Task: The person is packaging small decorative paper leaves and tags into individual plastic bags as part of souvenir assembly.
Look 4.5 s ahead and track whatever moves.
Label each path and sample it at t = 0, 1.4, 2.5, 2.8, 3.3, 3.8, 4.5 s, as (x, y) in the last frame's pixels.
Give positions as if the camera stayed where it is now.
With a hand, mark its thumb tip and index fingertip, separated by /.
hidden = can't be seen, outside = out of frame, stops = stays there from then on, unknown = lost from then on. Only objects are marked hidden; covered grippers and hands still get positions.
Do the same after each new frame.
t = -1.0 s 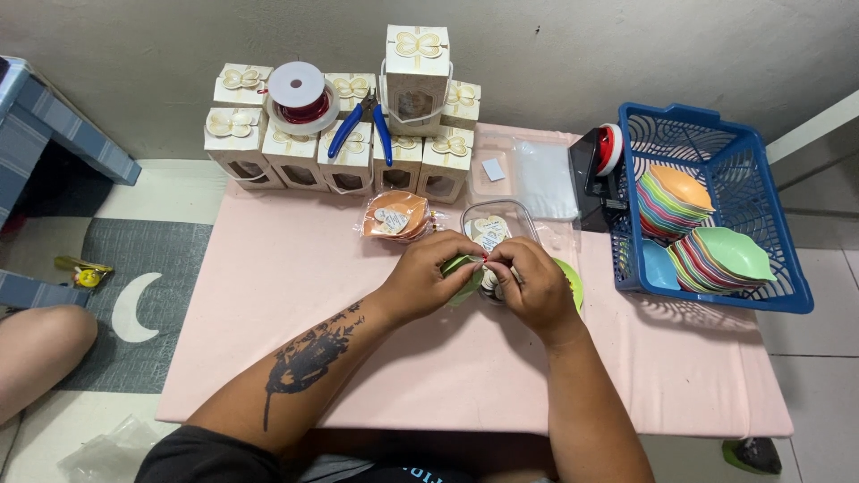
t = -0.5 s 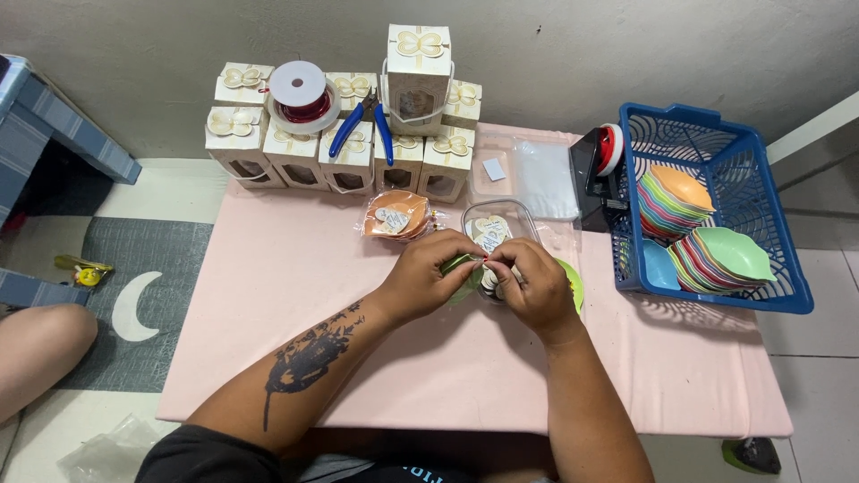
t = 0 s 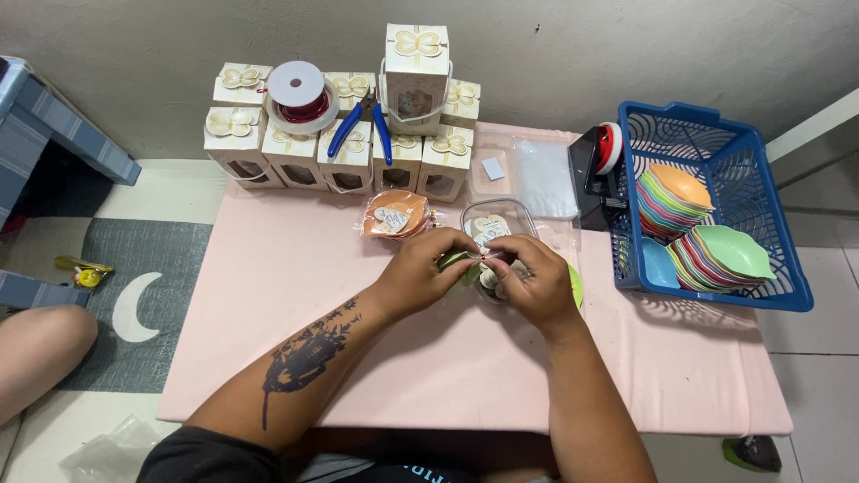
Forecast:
bagged green leaf dish with tag: (462, 266) (470, 260) (470, 262) (469, 262) (472, 264) (470, 271) (454, 239)
left hand: (472, 261)/(478, 249) (464, 248)/(469, 228) (465, 252)/(470, 228) (464, 251)/(470, 229) (463, 253)/(470, 223) (484, 298)/(484, 239) (453, 249)/(465, 203)
right hand: (488, 255)/(488, 246) (512, 242)/(510, 243) (509, 248)/(507, 262) (510, 249)/(507, 269) (513, 251)/(513, 272) (502, 260)/(507, 281) (492, 258)/(490, 258)

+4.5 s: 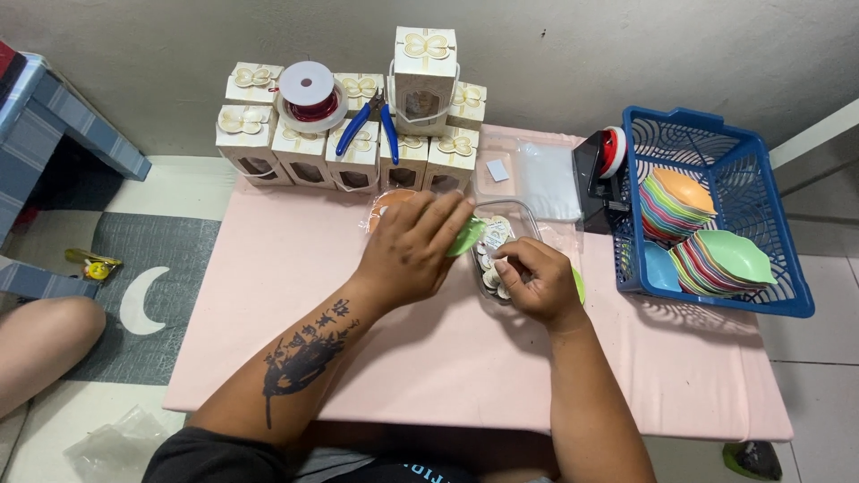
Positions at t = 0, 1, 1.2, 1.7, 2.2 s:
bagged green leaf dish with tag: (459, 236) (416, 206) (416, 207) (418, 210) (421, 212)
left hand: (458, 245)/(470, 201) (415, 231)/(420, 184) (417, 237)/(418, 189) (415, 243)/(425, 193) (430, 239)/(426, 193)

